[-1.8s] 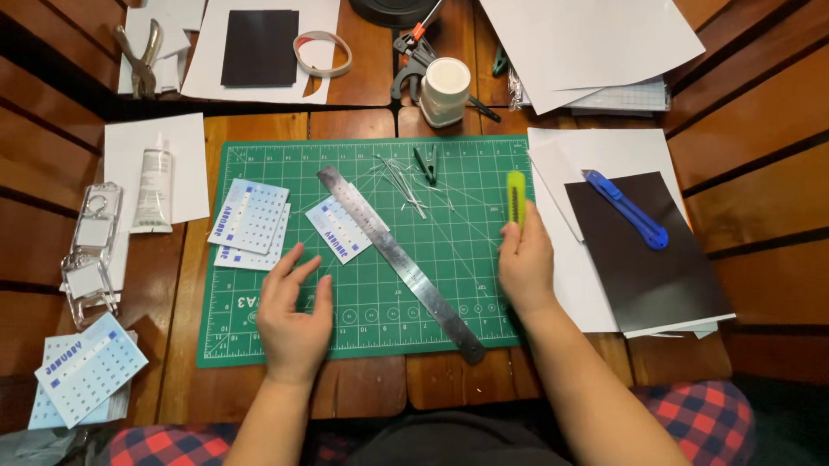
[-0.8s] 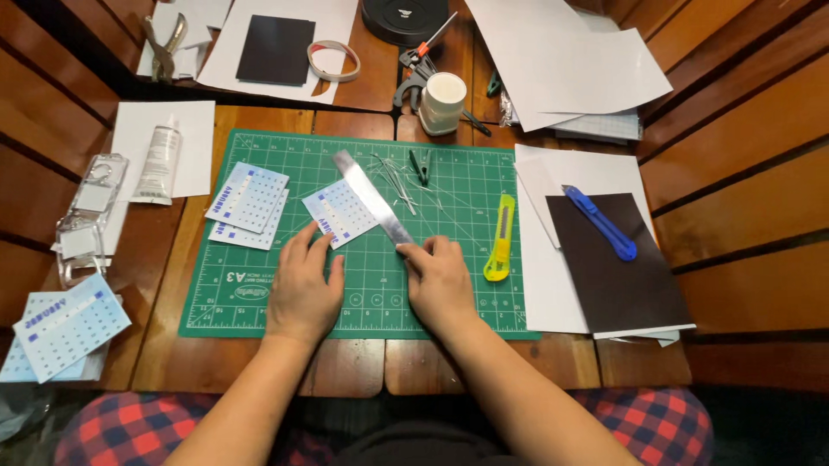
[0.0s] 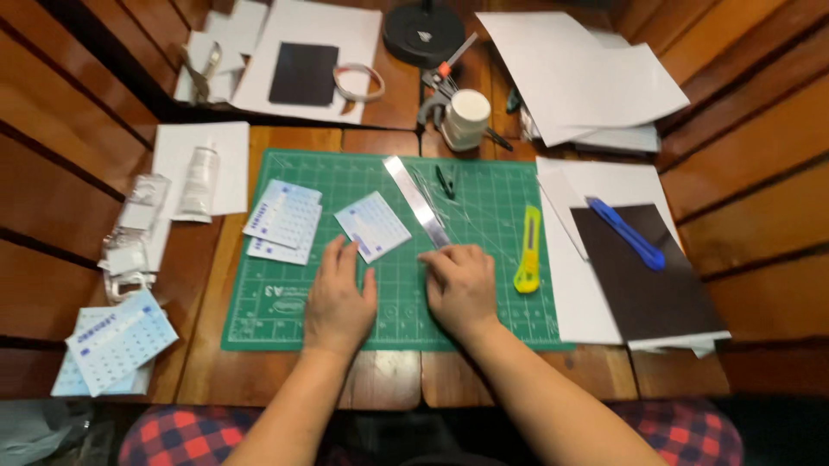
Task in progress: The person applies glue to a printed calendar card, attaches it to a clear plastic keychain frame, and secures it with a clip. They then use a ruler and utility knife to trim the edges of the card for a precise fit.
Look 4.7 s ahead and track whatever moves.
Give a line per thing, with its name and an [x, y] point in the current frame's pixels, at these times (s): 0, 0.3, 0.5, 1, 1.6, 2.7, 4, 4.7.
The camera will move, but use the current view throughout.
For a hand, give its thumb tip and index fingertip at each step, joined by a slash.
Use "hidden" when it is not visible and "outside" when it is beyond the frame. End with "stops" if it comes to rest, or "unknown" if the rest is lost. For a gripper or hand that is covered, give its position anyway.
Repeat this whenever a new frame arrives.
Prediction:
steel ruler: [440, 241] [411, 197] stops
January calendar card stack: [373, 227] [373, 227] [367, 234] [370, 233] [372, 230] [399, 226] [400, 225] [405, 221]
left hand: [370, 273]/[356, 243] [368, 278]/[354, 248] [367, 279]/[354, 253] [366, 278]/[354, 256] [367, 256]/[336, 215] [374, 255]/[363, 239] [371, 254]/[363, 239] [364, 255]/[354, 243]
right hand: [431, 271]/[420, 263] [380, 231]/[363, 200] [373, 246]/[345, 203] [385, 251]/[356, 209] [370, 216]/[373, 199] [414, 227]/[447, 196] [413, 228]/[445, 207] [409, 233]/[452, 205]

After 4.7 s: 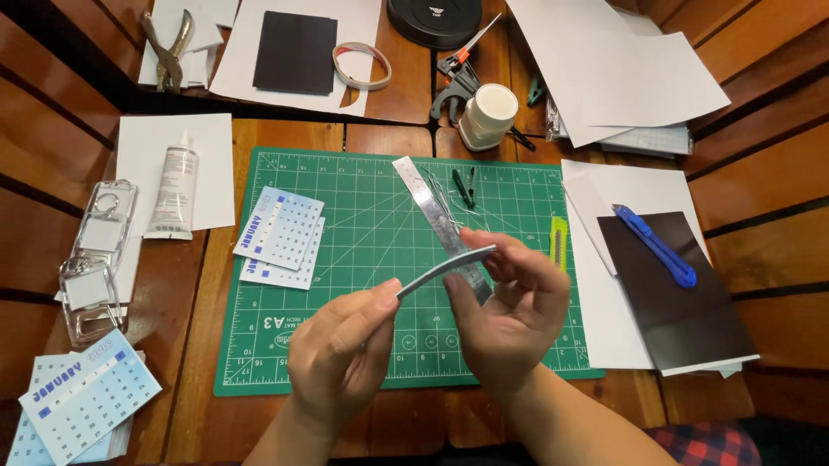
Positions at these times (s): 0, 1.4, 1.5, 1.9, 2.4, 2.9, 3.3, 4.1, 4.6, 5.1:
January calendar card stack: [443, 267] [442, 280] [442, 280] [443, 281] [443, 280] [433, 285] [430, 288] [399, 302] [397, 292] [403, 320]
glue tube: [175, 190] [175, 190] [175, 190] [175, 190] [175, 190] [175, 190] [175, 190] [175, 190] [175, 190] [174, 210]
left hand: [392, 307]/[386, 303] [393, 315]/[388, 307] [394, 313]/[390, 308] [397, 317]/[394, 312] [398, 317]/[395, 312] [389, 315]/[356, 285] [384, 310]/[346, 274] [376, 285]/[349, 230] [380, 266]/[369, 253] [376, 282]/[378, 277]
right hand: [449, 282]/[509, 255] [449, 303]/[496, 250] [446, 304]/[495, 251] [446, 305]/[493, 250] [445, 302]/[491, 249] [470, 288]/[485, 242] [473, 296]/[497, 255] [460, 224]/[476, 217] [245, 177]/[272, 179] [179, 185]/[168, 176]

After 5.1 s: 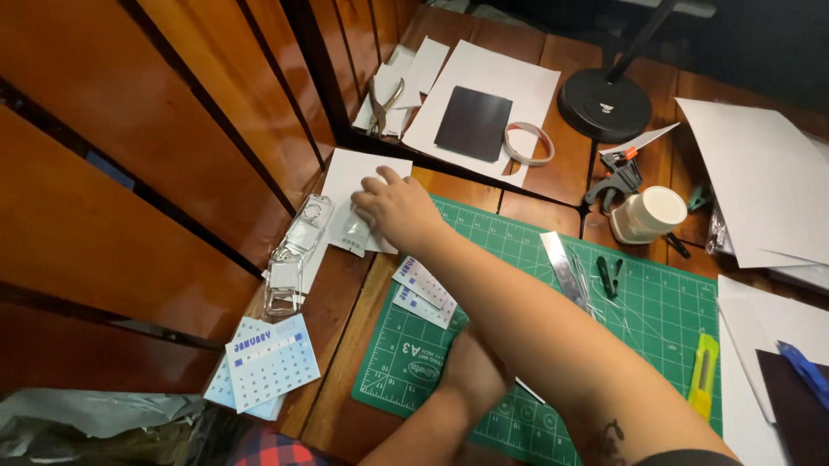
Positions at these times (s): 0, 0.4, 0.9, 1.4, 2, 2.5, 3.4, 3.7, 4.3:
January calendar card stack: [528, 388] [532, 375] [536, 359] [544, 377] [544, 377] [544, 377] [544, 377] [544, 377] [554, 360]
glue tube: [355, 229] [367, 231] [488, 214] [618, 330] [579, 341] [587, 340] [682, 373] [709, 398] [665, 350]
small white glue cap: hidden hidden hidden [545, 333] [513, 339] [523, 338] [405, 305] [375, 296] [375, 296]
left hand: [507, 341]/[508, 337] [506, 339]/[508, 328] [512, 338]/[523, 316] [563, 361]/[561, 336] [518, 321]/[504, 373] [543, 351]/[535, 322] [385, 286]/[378, 296] [482, 322]/[472, 313] [543, 388]/[533, 361]
right hand: [367, 211]/[361, 201] [367, 207]/[364, 204] [485, 223]/[497, 198] [585, 308]/[571, 316] [550, 326]/[539, 322] [562, 321]/[548, 318] [689, 350]/[656, 342] [707, 381]/[679, 366] [626, 342]/[623, 326]

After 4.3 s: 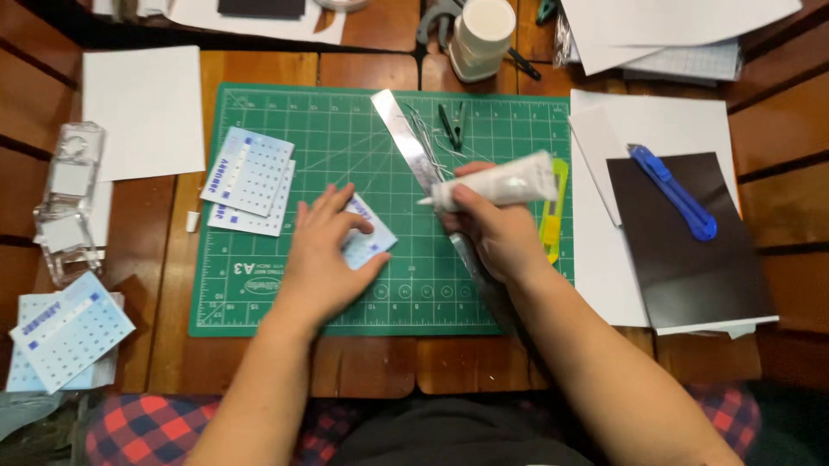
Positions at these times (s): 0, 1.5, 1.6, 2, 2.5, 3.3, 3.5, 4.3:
glue tube: [497, 185] [451, 202] [450, 201] [450, 203] [450, 204] [452, 204] [457, 198] [465, 193]
left hand: [387, 262]/[366, 238] [375, 244]/[372, 242] [375, 244]/[372, 240] [376, 244]/[372, 241] [376, 245]/[372, 241] [377, 245]/[373, 241] [381, 247]/[377, 244] [388, 251]/[389, 247]
right hand: [454, 190]/[456, 173] [410, 209]/[416, 199] [410, 210]/[416, 200] [409, 211]/[416, 201] [408, 214]/[415, 204] [408, 214]/[414, 204] [416, 208]/[420, 201] [422, 201]/[425, 197]

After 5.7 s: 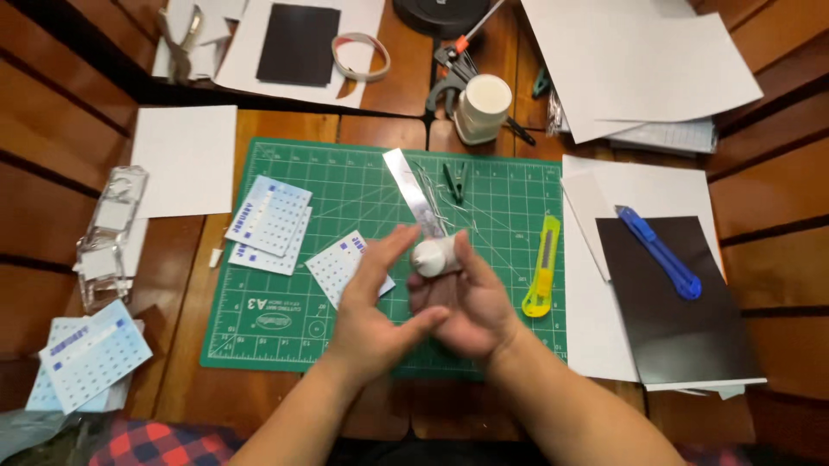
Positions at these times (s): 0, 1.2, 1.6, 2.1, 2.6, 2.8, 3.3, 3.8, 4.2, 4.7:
glue tube: [438, 255] [118, 262] [146, 271] [226, 272] [238, 273] [237, 274] stops
small white glue cap: hidden hidden [236, 192] [227, 210] [233, 215] [233, 218] stops
left hand: [450, 314]/[415, 235] [141, 259]/[154, 243] [172, 265]/[188, 255] [244, 269]/[256, 257] [264, 275]/[267, 267] [263, 275]/[266, 267] stops
right hand: [462, 231]/[421, 243] [198, 268]/[219, 263] [206, 208]/[199, 191] [228, 212]/[222, 196] [234, 220]/[226, 202] [236, 222]/[228, 204] [234, 222]/[226, 205] [231, 223]/[223, 205] stops

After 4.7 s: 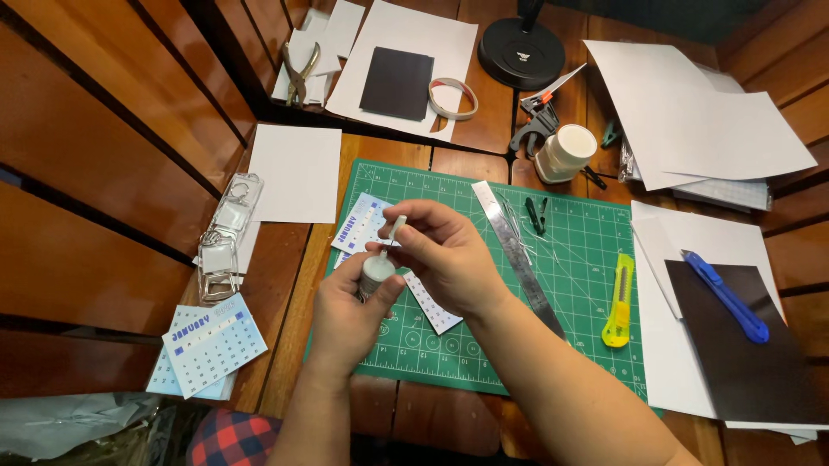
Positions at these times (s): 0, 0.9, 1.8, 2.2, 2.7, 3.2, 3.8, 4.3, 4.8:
glue tube: [376, 274] [377, 274] [378, 274] [375, 278] [395, 298] [416, 327] [300, 195] [352, 250] [352, 250]
small white glue cap: [398, 227] [396, 225] [394, 236] [389, 255] [413, 282] [441, 321] [363, 253] [295, 194] [295, 194]
left hand: [405, 275]/[397, 268] [405, 278]/[395, 269] [408, 279]/[389, 264] [410, 285]/[392, 268] [430, 315]/[411, 290] [448, 344]/[436, 327] [288, 182]/[260, 175] [260, 213]/[284, 170] [343, 256]/[369, 264]
right hand: [399, 229]/[389, 212] [399, 228]/[389, 212] [391, 238]/[387, 227] [387, 253]/[382, 248] [409, 287]/[435, 279] [436, 316]/[455, 318] [596, 371]/[583, 363] [640, 394]/[632, 389] [627, 393]/[620, 389]

